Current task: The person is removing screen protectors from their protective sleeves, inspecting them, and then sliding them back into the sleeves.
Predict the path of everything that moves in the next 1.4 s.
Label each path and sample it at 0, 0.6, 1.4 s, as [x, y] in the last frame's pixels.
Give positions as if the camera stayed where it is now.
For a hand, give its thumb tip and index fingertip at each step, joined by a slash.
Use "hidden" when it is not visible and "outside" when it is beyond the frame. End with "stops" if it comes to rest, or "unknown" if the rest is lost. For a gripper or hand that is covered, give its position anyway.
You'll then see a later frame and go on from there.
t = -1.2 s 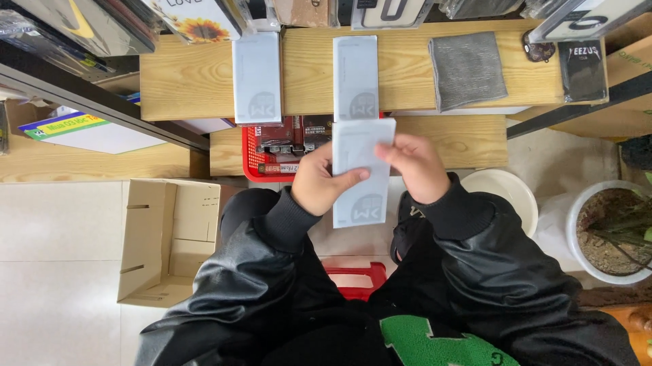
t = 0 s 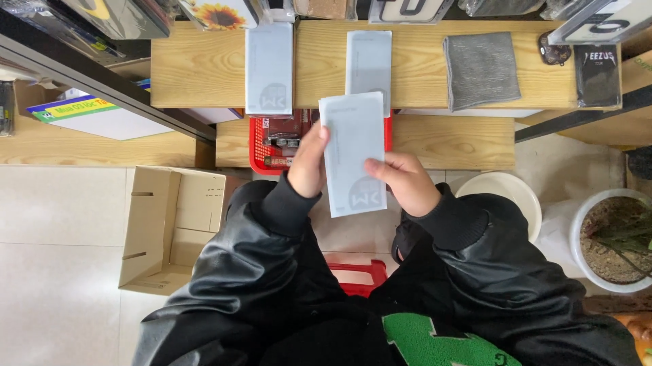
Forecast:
left hand: [331, 127]/[347, 105] [314, 122]/[361, 115] [351, 152]/[363, 120]
right hand: [362, 157]/[356, 173] [327, 217]/[310, 186] [374, 152]/[370, 106]

